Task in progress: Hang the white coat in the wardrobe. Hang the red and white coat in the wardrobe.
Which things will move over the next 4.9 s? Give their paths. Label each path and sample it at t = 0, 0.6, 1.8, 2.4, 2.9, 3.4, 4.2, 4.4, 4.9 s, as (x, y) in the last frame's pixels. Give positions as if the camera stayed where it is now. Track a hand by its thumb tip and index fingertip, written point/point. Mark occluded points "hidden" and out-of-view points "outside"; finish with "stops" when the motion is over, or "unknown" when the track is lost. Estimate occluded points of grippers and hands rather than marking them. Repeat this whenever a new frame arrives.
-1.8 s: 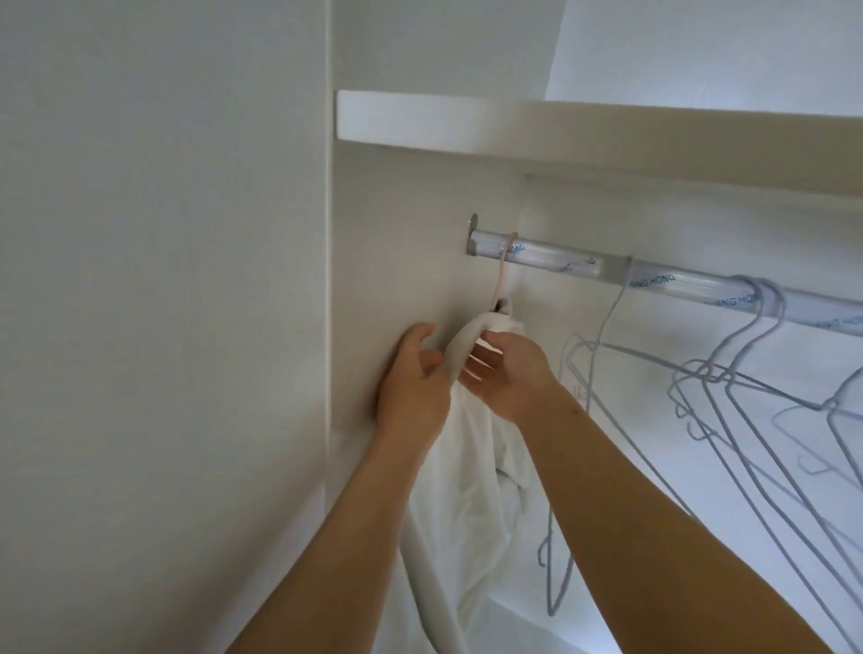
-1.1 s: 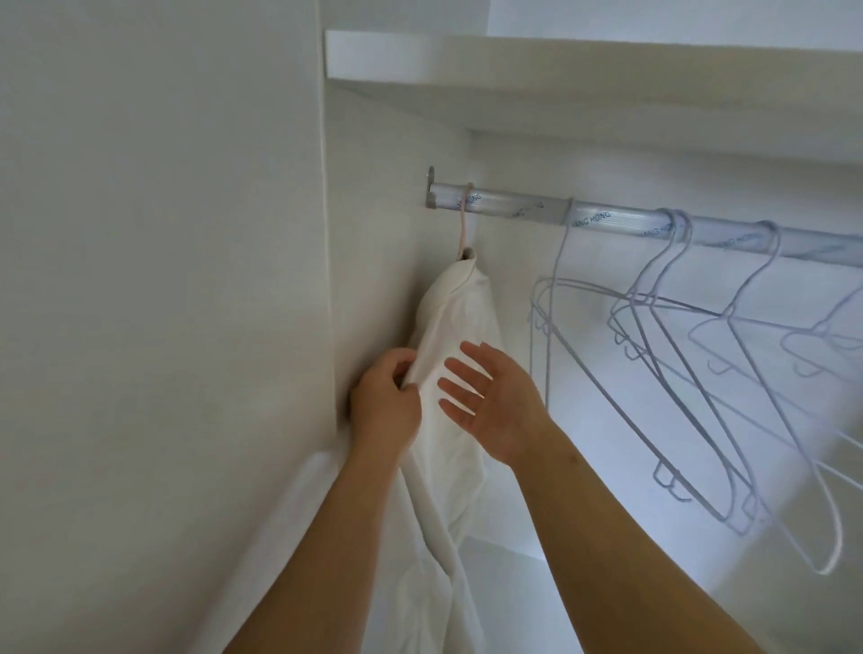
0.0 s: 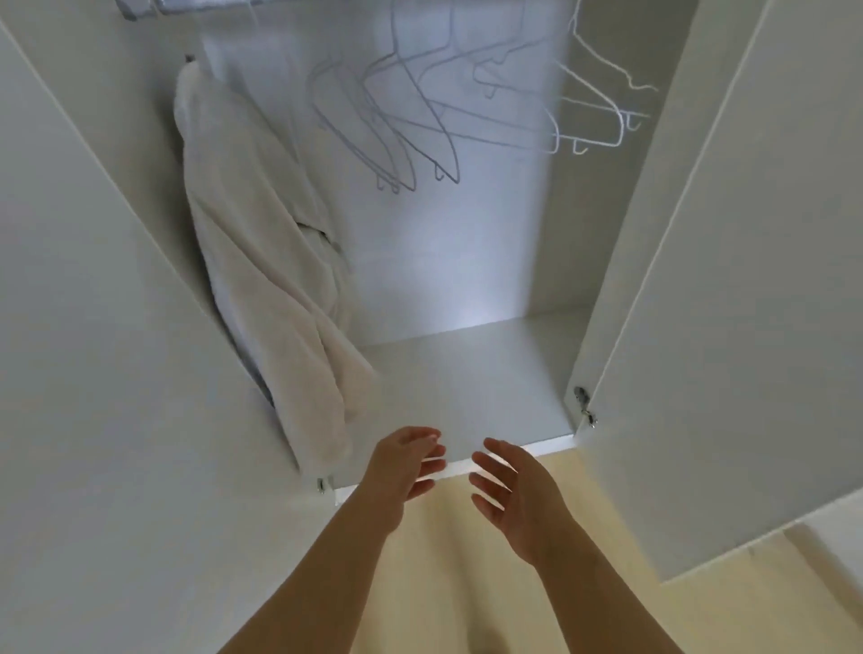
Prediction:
left hand: (433, 436)/(441, 435) outside unknown
right hand: (490, 445)/(477, 445) outside unknown

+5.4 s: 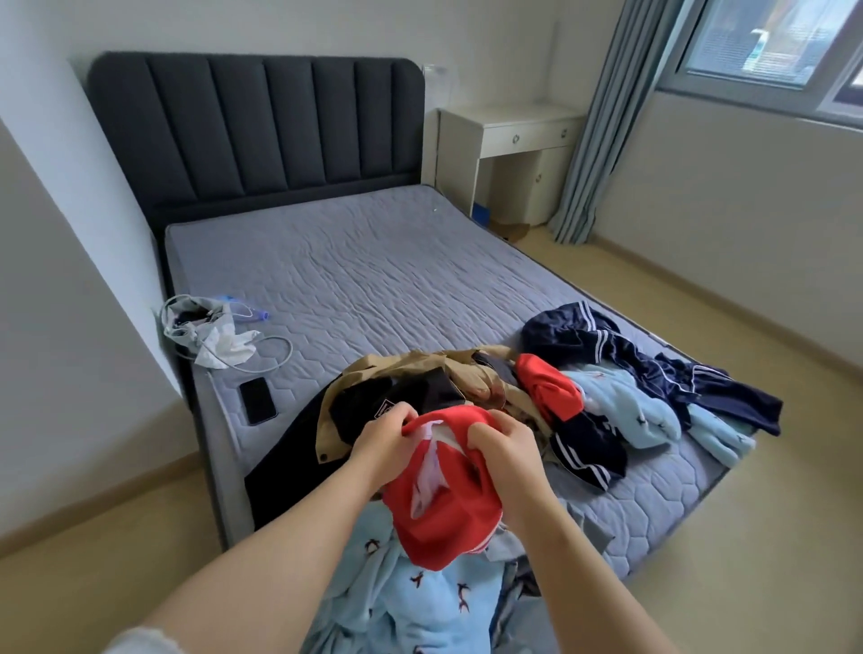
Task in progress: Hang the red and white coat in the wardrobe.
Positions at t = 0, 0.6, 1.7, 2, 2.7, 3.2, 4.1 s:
red and white coat: (445, 488) (429, 361) (300, 384) outside hidden hidden hidden
left hand: (416, 417)/(412, 433) (373, 187)/(386, 187) (60, 226)/(87, 191) outside unknown
right hand: (469, 442)/(457, 436) (433, 287)/(421, 265) (308, 284)/(303, 280) outside unknown

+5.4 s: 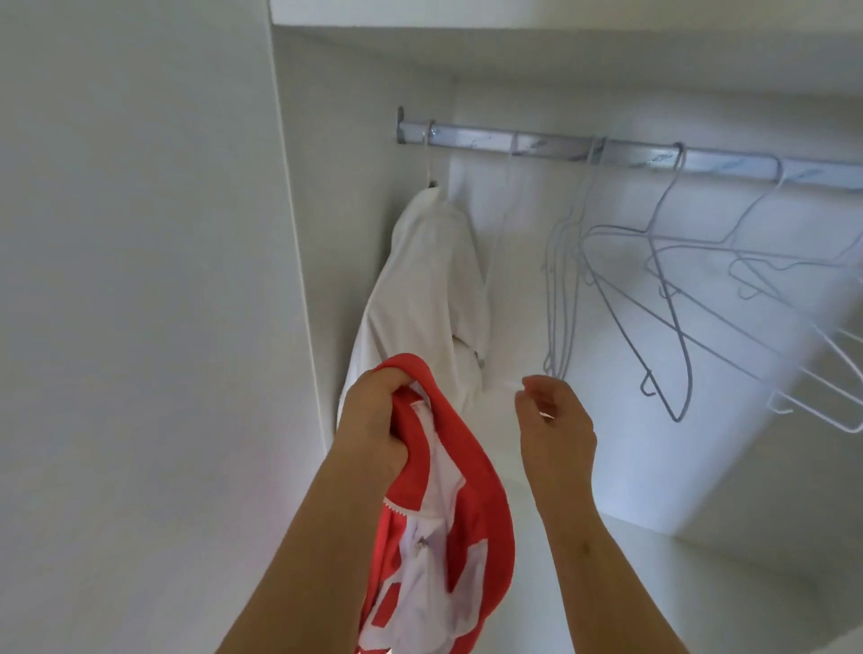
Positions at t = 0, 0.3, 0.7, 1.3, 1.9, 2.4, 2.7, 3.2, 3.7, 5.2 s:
red and white coat: (434, 519) (458, 437) (442, 395) (410, 406) (396, 521) outside outside outside outside outside
white wire hanger: (502, 256) (502, 256) (483, 252) (469, 239) (478, 352) (549, 629) outside outside outside outside
left hand: (414, 373)/(418, 376) (416, 333)/(421, 330) (406, 309)/(413, 306) (389, 310)/(389, 310) (389, 355)/(388, 356) (510, 530)/(504, 442) outside outside outside outside
right hand: (522, 390)/(519, 372) (482, 308)/(488, 289) (467, 274)/(474, 276) (454, 262)/(442, 257) (502, 416)/(511, 461) outside outside outside outside outside

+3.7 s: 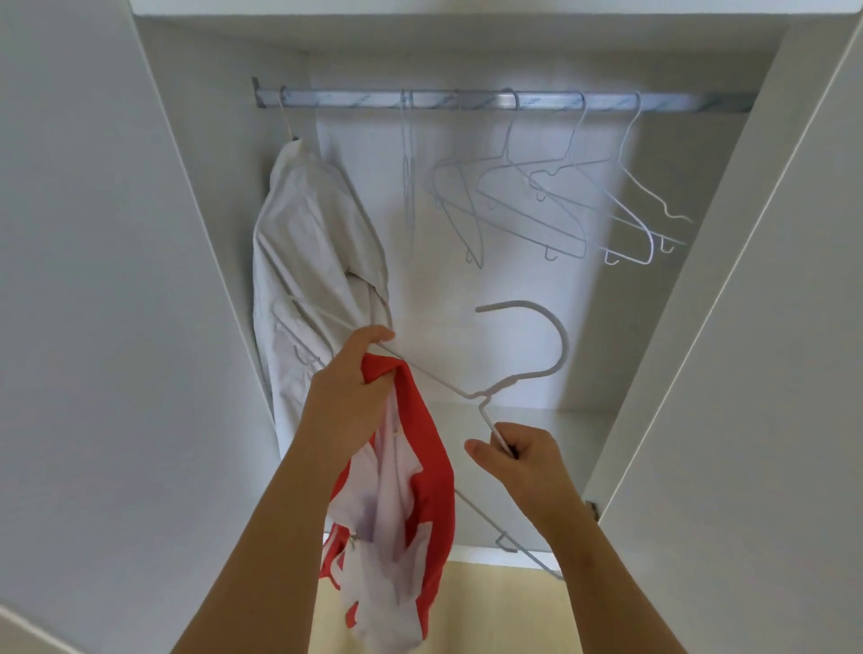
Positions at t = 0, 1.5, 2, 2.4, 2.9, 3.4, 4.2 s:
red and white coat: (391, 506) (368, 489) (435, 522) (422, 504) (393, 494) (420, 514) (407, 509)
white wire hanger: (452, 425) (472, 466) (494, 442) (483, 372) (432, 374) (429, 399) (369, 410)
left hand: (381, 365)/(397, 333) (446, 405)/(454, 393) (466, 408)/(461, 395) (432, 350)/(431, 336) (386, 343)/(383, 349) (397, 361)/(415, 383) (327, 343)/(330, 337)
right hand: (465, 441)/(508, 463) (492, 396)/(486, 444) (495, 376)/(497, 400) (528, 445)/(543, 434) (513, 443)/(505, 442) (491, 434)/(479, 408) (507, 436)/(500, 412)

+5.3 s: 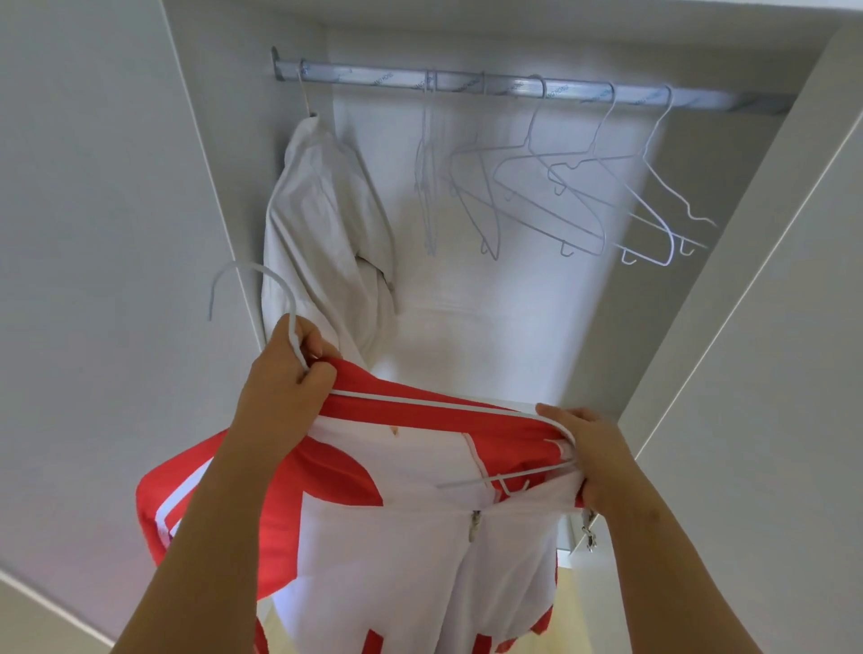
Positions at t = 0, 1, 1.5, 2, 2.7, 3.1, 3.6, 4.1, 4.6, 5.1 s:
red and white coat: (384, 519) (394, 510) (424, 520) (459, 523) (452, 506) (444, 512) (432, 516) (427, 517) (461, 490) (431, 400)
white wire hanger: (344, 432) (424, 424) (418, 429) (487, 428) (487, 430) (464, 429) (457, 423) (454, 426) (465, 397) (409, 284)
left hand: (319, 365)/(318, 356) (415, 359)/(424, 368) (415, 374)/(430, 381) (383, 412)/(396, 403) (418, 401)/(412, 366) (446, 361)/(444, 372) (428, 355)/(425, 358) (430, 365)/(424, 374) (376, 355)/(388, 356) (339, 278)/(345, 279)
right hand: (532, 406)/(539, 420) (449, 414)/(470, 418) (457, 374)/(469, 419) (545, 377)/(551, 423) (544, 382)/(540, 429) (510, 376)/(513, 425) (554, 398)/(564, 440) (472, 404)/(499, 440) (474, 392)/(468, 401) (417, 317)/(397, 307)

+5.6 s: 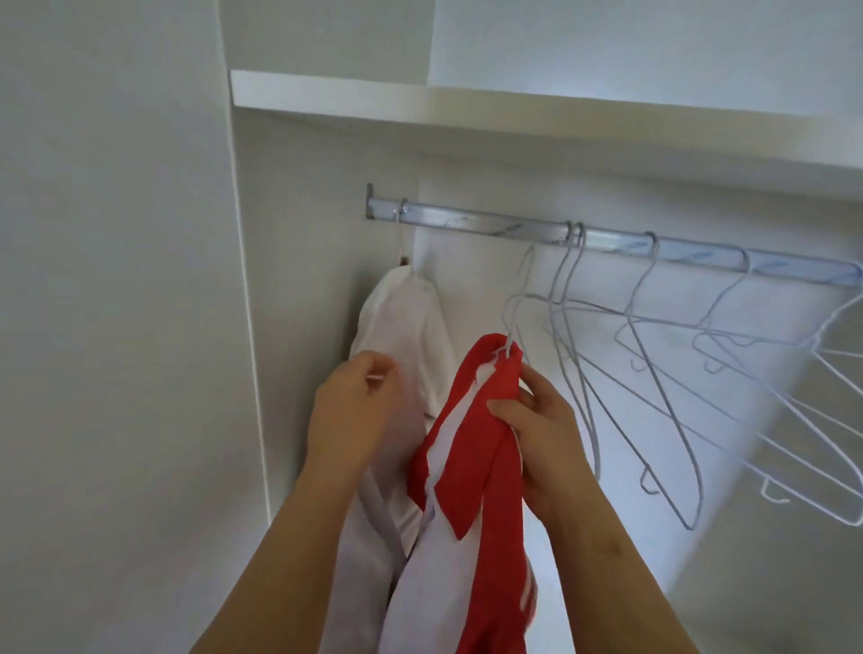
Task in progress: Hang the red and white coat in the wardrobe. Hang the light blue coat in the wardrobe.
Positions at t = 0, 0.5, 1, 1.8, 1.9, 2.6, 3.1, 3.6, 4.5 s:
white coat: (398, 432) (397, 418) (384, 414) (370, 461) (364, 473) (325, 490) (325, 490) hidden hidden
red and white coat: (465, 512) (466, 442) (434, 438) (431, 476) (432, 472) (419, 461) (419, 461) (419, 461) hidden
white wire hanger: (502, 378) (467, 300) (455, 289) (452, 305) (452, 305) hidden hidden hidden hidden
left hand: (394, 366)/(403, 366) (378, 358)/(366, 317) (357, 362)/(357, 326) (348, 447)/(355, 406) (347, 491)/(357, 450) outside unknown
right hand: (486, 409)/(494, 360) (458, 326)/(466, 293) (401, 376)/(428, 339) (430, 459)/(419, 429) (435, 512)/(423, 482) outside unknown

